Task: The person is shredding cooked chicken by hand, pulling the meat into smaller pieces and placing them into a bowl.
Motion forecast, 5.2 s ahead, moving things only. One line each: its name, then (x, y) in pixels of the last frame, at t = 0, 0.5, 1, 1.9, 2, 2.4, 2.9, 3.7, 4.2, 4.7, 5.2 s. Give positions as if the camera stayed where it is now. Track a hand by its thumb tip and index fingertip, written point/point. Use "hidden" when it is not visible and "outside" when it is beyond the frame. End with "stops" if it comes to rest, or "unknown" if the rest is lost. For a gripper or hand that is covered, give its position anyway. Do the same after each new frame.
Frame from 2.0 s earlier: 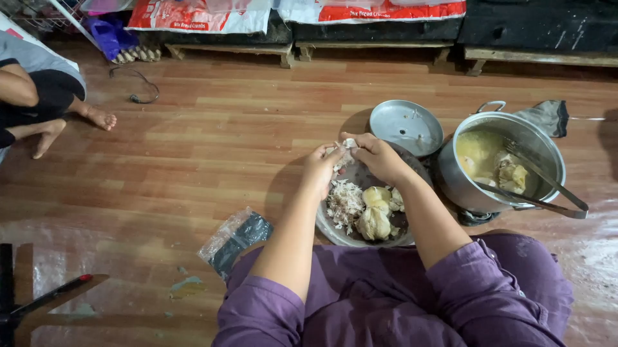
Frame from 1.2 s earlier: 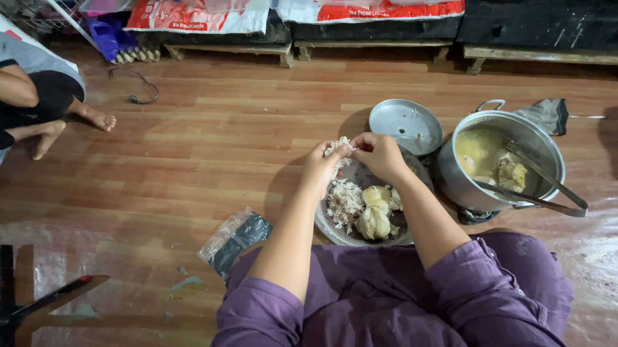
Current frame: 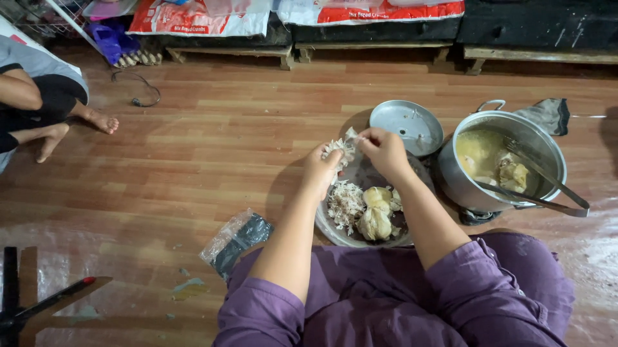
right hand: (361, 142)/(357, 140) (355, 142)/(353, 144) (370, 135)/(366, 137) (366, 134)/(361, 137) (356, 145)/(349, 138) (353, 152)/(348, 144) (361, 142)/(355, 144) (357, 145)/(354, 144) (358, 142)/(356, 143) (365, 138)/(361, 139) (371, 141)/(359, 135)

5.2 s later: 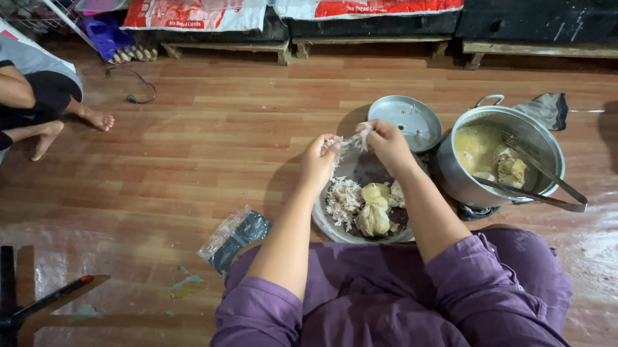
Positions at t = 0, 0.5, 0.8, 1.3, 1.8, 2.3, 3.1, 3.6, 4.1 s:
piece of cooked white chicken meat: (338, 147) (339, 146) (338, 147) (339, 148) (338, 148) (337, 149) (332, 149) (332, 153) (327, 165)
left hand: (339, 145)/(336, 138) (341, 147)/(333, 136) (340, 149)/(334, 139) (337, 143)/(336, 138) (339, 145)/(334, 140) (338, 145)/(328, 137) (335, 148)/(320, 134) (335, 150)/(322, 135) (322, 137)/(320, 141)
right hand: (368, 137)/(356, 131) (359, 140)/(347, 138) (363, 136)/(358, 137) (358, 140)/(351, 133) (351, 149)/(347, 145) (353, 145)/(346, 141) (348, 150)/(348, 147) (359, 143)/(351, 142) (347, 148)/(346, 148)

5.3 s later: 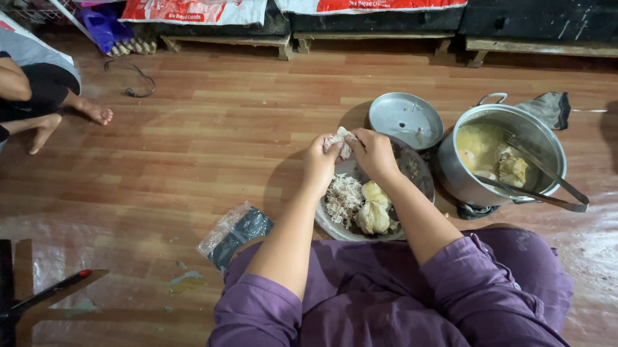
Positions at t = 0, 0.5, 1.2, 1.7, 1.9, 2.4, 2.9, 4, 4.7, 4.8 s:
left hand: (340, 141)/(334, 135) (342, 138)/(339, 134) (342, 138)/(335, 137) (335, 142)/(326, 140) (340, 142)/(331, 139) (345, 141)/(344, 135) (347, 138)/(347, 141) (340, 137)/(340, 135) stops
right hand: (349, 140)/(347, 138) (352, 144)/(353, 140) (362, 132)/(356, 131) (364, 132)/(358, 131) (352, 142)/(346, 141) (354, 144)/(350, 136) (357, 139)/(354, 137) (366, 134)/(359, 130) stops

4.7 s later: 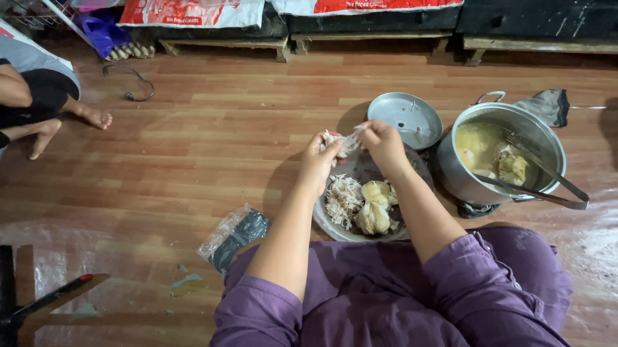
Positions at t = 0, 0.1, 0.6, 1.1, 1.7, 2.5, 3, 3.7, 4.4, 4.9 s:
right hand: (363, 133)/(357, 133) (366, 132)/(358, 130) (353, 140)/(350, 140) (349, 145)/(342, 136) (362, 133)/(359, 133) (355, 139)/(349, 136) (352, 143)/(348, 139) (348, 146)/(345, 143) (360, 137)/(354, 138) (362, 133)/(357, 135)

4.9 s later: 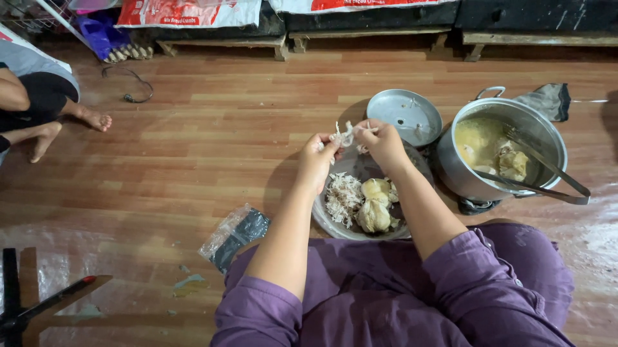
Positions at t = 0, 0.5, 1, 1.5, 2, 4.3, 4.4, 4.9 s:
piece of cooked white chicken meat: (343, 138) (338, 138) (342, 136) (342, 140) (338, 139) (325, 149) (327, 152) (346, 155)
left hand: (339, 140)/(337, 138) (335, 139)/(336, 136) (338, 138)/(338, 135) (338, 141)/(330, 133) (332, 140)/(320, 130) (328, 150)/(327, 146) (327, 154)/(325, 148) (349, 154)/(346, 149)
right hand: (360, 130)/(355, 132) (369, 124)/(361, 126) (353, 136)/(342, 129) (349, 138)/(344, 133) (348, 141)/(342, 137) (387, 249)/(404, 230) (378, 231)/(393, 211) (364, 163)/(363, 149)

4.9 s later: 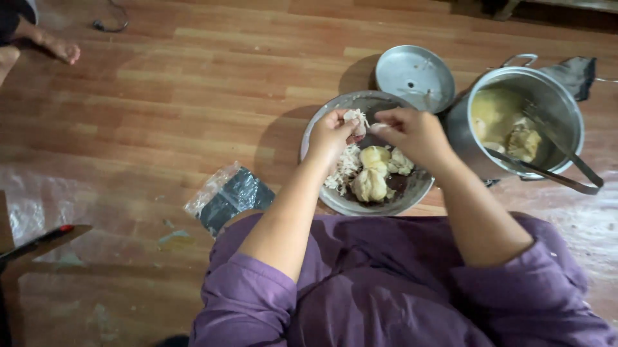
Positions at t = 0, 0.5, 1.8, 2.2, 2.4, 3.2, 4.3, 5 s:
piece of cooked white chicken meat: (355, 121) (373, 136) (358, 139) (350, 134) (351, 133) (361, 136) (358, 137) (355, 135)
left hand: (358, 121)/(355, 114) (371, 134)/(373, 124) (361, 137)/(361, 133) (354, 137)/(349, 130) (351, 137)/(350, 131) (358, 137)/(358, 134) (356, 136)/(353, 128) (352, 138)/(340, 122)
right hand: (379, 134)/(378, 117) (386, 137)/(386, 135) (382, 132)/(377, 127) (371, 131)/(364, 126) (365, 137)/(360, 130) (373, 137)/(369, 133) (362, 139)/(361, 135) (369, 141)/(362, 134)

